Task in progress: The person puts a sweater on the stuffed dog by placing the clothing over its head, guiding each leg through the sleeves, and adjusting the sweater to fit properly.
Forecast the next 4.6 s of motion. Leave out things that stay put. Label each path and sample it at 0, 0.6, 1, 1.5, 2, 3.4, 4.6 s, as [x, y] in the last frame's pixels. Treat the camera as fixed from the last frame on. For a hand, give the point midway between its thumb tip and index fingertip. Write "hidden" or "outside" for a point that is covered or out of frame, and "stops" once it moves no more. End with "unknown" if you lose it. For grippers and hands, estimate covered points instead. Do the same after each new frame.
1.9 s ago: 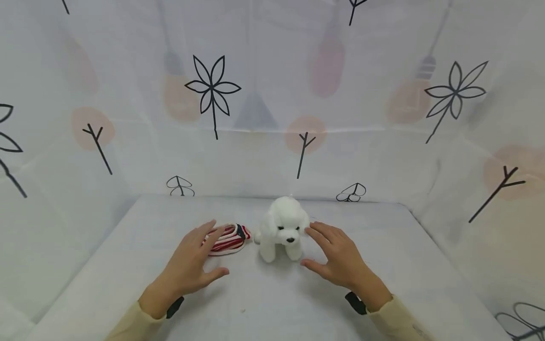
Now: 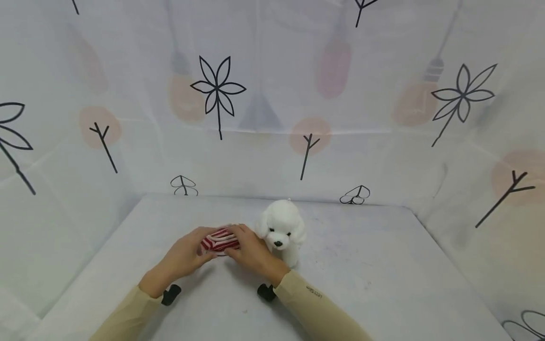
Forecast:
white stuffed dog: [283, 234] [283, 234] [283, 234] [283, 234] [283, 234] [278, 230] [273, 212]
red and white striped sweater: [221, 241] [222, 241] [216, 240] [227, 212] [270, 196] [283, 215] [276, 199]
left hand: [223, 243] [223, 247] [217, 243] [227, 212] [269, 199] [283, 225] [275, 209]
right hand: [232, 240] [236, 243] [229, 244] [238, 212] [285, 192] [297, 224] [291, 206]

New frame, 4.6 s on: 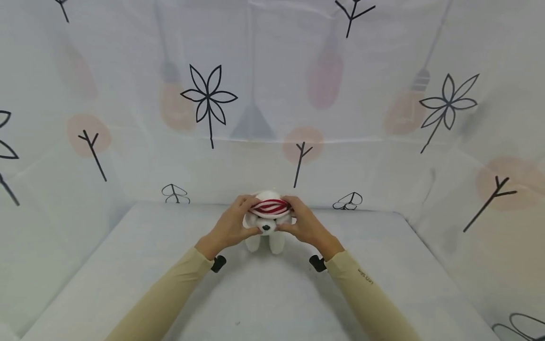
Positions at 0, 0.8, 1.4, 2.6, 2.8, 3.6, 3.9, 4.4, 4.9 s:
red and white striped sweater: [270, 207] [269, 216] [267, 216] [269, 224] [267, 220] [269, 225] [269, 231] [270, 235] [269, 241]
left hand: [269, 217] [266, 222] [265, 223] [267, 227] [268, 222] [269, 227] [270, 233] stops
right hand: [285, 214] [286, 219] [280, 221] [285, 225] [286, 222] [284, 227] [285, 230] [285, 235] [282, 238]

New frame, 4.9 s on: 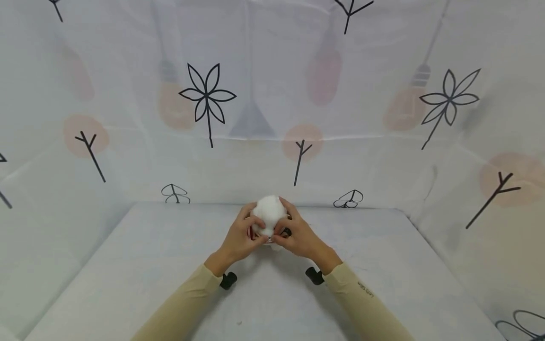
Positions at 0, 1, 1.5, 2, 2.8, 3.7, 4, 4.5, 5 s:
white stuffed dog: [270, 221] [270, 217] [269, 215] [266, 216] [269, 211] [266, 206] [264, 203] [262, 202] [264, 229]
red and white striped sweater: [269, 241] [277, 232] [270, 231] [249, 224] [267, 224] [262, 215] [265, 214] [264, 209] [266, 215]
left hand: [272, 233] [267, 214] [270, 216] [267, 217] [271, 228] [266, 225] [270, 225] [273, 224] [270, 217]
right hand: [283, 237] [286, 224] [285, 216] [283, 215] [286, 221] [269, 228] [269, 227] [275, 221] [275, 221]

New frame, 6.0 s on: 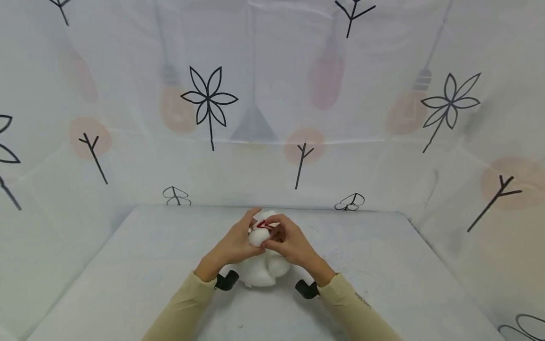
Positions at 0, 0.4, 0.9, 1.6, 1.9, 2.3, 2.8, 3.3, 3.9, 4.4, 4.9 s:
red and white striped sweater: [262, 225] [256, 228] [264, 228] [268, 234] [266, 232] [269, 232] [271, 232] [275, 244] [275, 241] [267, 241] [266, 231]
left hand: [271, 229] [268, 230] [269, 225] [269, 232] [265, 230] [275, 230] [272, 227] [274, 229] [268, 228] [270, 223] [260, 222]
right hand: [272, 235] [272, 235] [273, 230] [276, 235] [277, 232] [278, 233] [280, 231] [280, 232] [287, 224] [279, 231] [286, 228]

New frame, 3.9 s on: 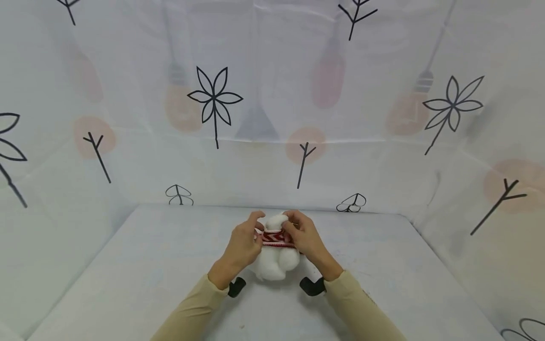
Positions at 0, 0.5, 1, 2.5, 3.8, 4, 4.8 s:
white stuffed dog: [274, 251] [272, 248] [267, 243] [270, 245] [272, 247] [273, 249] [279, 253]
red and white striped sweater: [276, 239] [269, 238] [267, 228] [272, 220] [280, 225] [280, 226] [276, 233]

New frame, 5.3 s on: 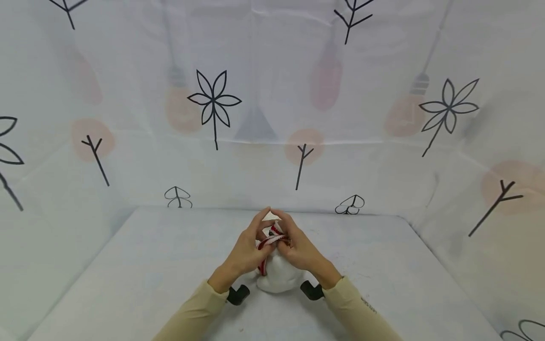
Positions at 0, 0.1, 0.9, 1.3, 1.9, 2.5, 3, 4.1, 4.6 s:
right hand: [283, 228] [283, 228] [285, 228] [287, 229] [284, 234] [292, 222] [294, 223] [292, 228] [288, 231]

